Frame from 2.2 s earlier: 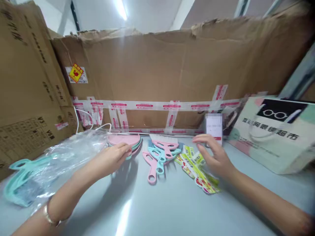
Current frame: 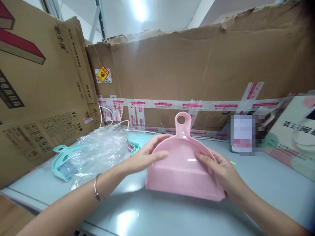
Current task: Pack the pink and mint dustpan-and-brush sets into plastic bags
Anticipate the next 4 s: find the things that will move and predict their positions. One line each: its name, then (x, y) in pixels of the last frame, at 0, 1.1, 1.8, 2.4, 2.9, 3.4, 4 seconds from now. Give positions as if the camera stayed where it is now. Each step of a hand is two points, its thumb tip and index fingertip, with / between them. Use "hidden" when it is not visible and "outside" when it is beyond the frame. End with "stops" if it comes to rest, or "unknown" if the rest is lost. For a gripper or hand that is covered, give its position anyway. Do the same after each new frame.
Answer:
pink dustpan: (183, 167) (175, 167) (168, 167) (174, 173) stops
pink brush with white bristles: hidden hidden (220, 151) (175, 164) (178, 168) (177, 166) (175, 167)
left hand: (168, 151)/(171, 137) (162, 154)/(165, 145) (160, 155)/(165, 142) (164, 153)/(169, 145) (167, 156)/(172, 150) (164, 154)/(170, 148) (163, 152)/(169, 149)
right hand: (195, 151)/(187, 148) (189, 157)/(182, 149) (239, 126)/(234, 126) (178, 137)/(178, 136) (176, 140)/(183, 136) (175, 145)/(171, 144) (181, 139)/(177, 140)

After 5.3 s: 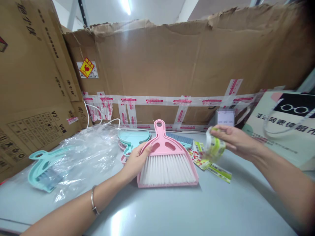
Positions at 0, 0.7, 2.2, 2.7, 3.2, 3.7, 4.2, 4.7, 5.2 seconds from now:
pink dustpan: (166, 162) (161, 150) (165, 152) (164, 148) (166, 146) (178, 143) (198, 133) (187, 150) (178, 166)
pink brush with white bristles: (165, 157) (159, 143) (162, 144) (162, 140) (163, 137) (175, 134) (194, 126) (183, 142) (173, 154)
green and white label card: (215, 146) (168, 154) (170, 150) (168, 150) (170, 147) (183, 145) (206, 139) (195, 150) (186, 165)
clear plastic bag: hidden hidden hidden hidden hidden (98, 139) (117, 132) (138, 133) (148, 124)
left hand: (153, 145)/(157, 142) (146, 140)/(150, 139) (161, 158)/(153, 136) (156, 150)/(152, 135) (156, 151)/(148, 133) (118, 133)/(119, 130) (123, 139)/(133, 142) (143, 136)/(139, 134) (146, 134)/(146, 135)
right hand: (207, 133)/(210, 136) (178, 146)/(182, 147) (181, 145)/(181, 142) (179, 149)/(181, 142) (182, 145)/(177, 140) (183, 146)/(182, 139) (202, 138)/(203, 130) (193, 149)/(191, 145) (186, 160)/(180, 154)

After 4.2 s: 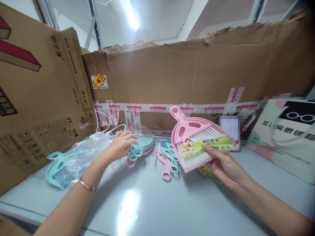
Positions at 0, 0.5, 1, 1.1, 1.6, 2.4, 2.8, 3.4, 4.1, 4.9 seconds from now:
pink dustpan: (198, 139) (188, 156) (179, 170) (179, 170) (180, 166) (187, 155) (181, 154) (176, 152) (174, 156) (177, 141)
pink brush with white bristles: (194, 132) (184, 147) (174, 158) (174, 158) (177, 152) (183, 146) (178, 146) (174, 146) (172, 150) (176, 136)
green and white label card: (206, 145) (196, 156) (186, 170) (186, 170) (186, 166) (193, 160) (185, 159) (178, 159) (173, 150) (178, 142)
clear plastic bag: (123, 136) (142, 138) (151, 129) (154, 131) (168, 138) (180, 138) (176, 139) (173, 142) (173, 147) (177, 146)
left hand: (128, 143)/(137, 146) (146, 141)/(143, 139) (149, 139)/(149, 139) (153, 142)/(154, 142) (164, 154)/(167, 155) (164, 153)/(154, 135) (173, 163)/(167, 148) (166, 160)/(164, 146) (163, 153)/(166, 151) (164, 151)/(165, 160)
right hand: (202, 144)/(204, 136) (193, 155)/(192, 151) (186, 165)/(182, 160) (186, 164)/(182, 158) (186, 162)/(184, 153) (191, 158)/(191, 151) (189, 157)/(187, 151) (191, 156)/(190, 150) (191, 165)/(184, 154) (191, 155)/(193, 161)

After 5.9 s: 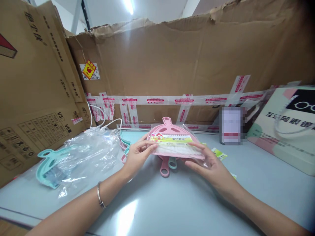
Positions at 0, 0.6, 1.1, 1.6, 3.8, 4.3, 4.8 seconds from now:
pink dustpan: (173, 141) (176, 138) (175, 137) (174, 135) (292, 180) stops
pink brush with white bristles: (172, 134) (174, 132) (174, 132) (173, 132) (287, 172) stops
green and white label card: (172, 140) (177, 138) (175, 140) (174, 143) (298, 184) stops
clear plastic bag: (173, 140) (176, 137) (175, 136) (174, 135) (292, 180) stops
mint dustpan: (131, 138) (131, 138) (131, 138) (131, 138) (156, 156) (175, 162) (166, 145)
left hand: (156, 145)/(159, 144) (156, 146)/(155, 154) (156, 145)/(146, 140) (157, 147)/(149, 136) (133, 133)/(136, 140) (146, 141)/(152, 130) (155, 144)/(154, 139)
right hand: (189, 159)/(190, 143) (200, 149)/(201, 138) (197, 146)/(194, 140) (195, 149)/(197, 141) (255, 136)/(246, 132) (188, 148)/(184, 146) (193, 145)/(188, 136)

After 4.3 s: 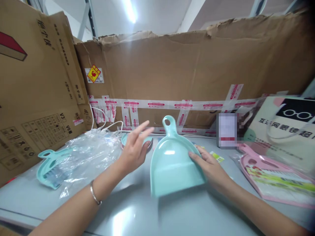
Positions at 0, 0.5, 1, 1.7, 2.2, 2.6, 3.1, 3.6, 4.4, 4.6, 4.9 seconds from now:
mint dustpan: (176, 164) (167, 147) (167, 144) (165, 145) (176, 160) (177, 160) (175, 160) (180, 165) (180, 171) stops
mint brush with blue bristles: hidden hidden hidden (175, 155) (176, 156) (177, 156) (178, 154) (179, 157) (180, 165) stops
left hand: (148, 142)/(155, 132) (156, 146)/(155, 142) (150, 141)/(152, 138) (155, 144)/(160, 148) (167, 154)/(168, 150) (167, 154)/(167, 151) (166, 154)/(167, 152) (165, 154)/(166, 148) (165, 156)/(166, 144) (166, 158)/(167, 145) (166, 158)/(167, 146)
right hand: (188, 150)/(183, 148) (192, 148)/(188, 139) (199, 144)/(192, 141) (191, 148)/(186, 147) (191, 147)/(185, 144) (191, 149)/(186, 143) (192, 148)/(187, 140) (187, 143)/(181, 143) (181, 140)/(175, 141) (179, 141)/(175, 142) (178, 142)/(176, 144)

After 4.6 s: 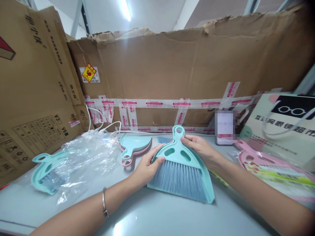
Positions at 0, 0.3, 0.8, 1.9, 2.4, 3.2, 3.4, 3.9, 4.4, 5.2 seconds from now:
mint dustpan: (180, 169) (181, 171) (179, 175) (175, 174) (168, 165) (162, 154) (163, 153) (163, 147) (170, 148) (186, 135)
mint brush with blue bristles: (179, 163) (180, 164) (178, 168) (174, 167) (167, 159) (162, 150) (162, 148) (161, 143) (167, 142) (184, 131)
green and white label card: hidden hidden (218, 158) (218, 158) (208, 160) (178, 162) (168, 160) (170, 154) (175, 152) (192, 139)
clear plastic bag: hidden hidden hidden hidden hidden hidden hidden hidden (94, 155) (134, 122)
left hand: (166, 157)/(167, 145) (166, 158)/(167, 146) (166, 155)/(169, 151) (162, 151)/(165, 153) (155, 146)/(158, 147) (151, 141)/(152, 143) (152, 142)/(153, 142) (160, 149)/(149, 138) (162, 148)/(153, 137) (128, 135)/(135, 137)
right hand: (179, 141)/(175, 142) (178, 142)/(175, 143) (174, 145)/(170, 145) (194, 131)/(188, 130) (215, 158)/(212, 148) (180, 154)/(184, 156) (178, 153)/(179, 154) (189, 146)/(199, 141) (181, 151)/(176, 148) (194, 140)/(194, 134)

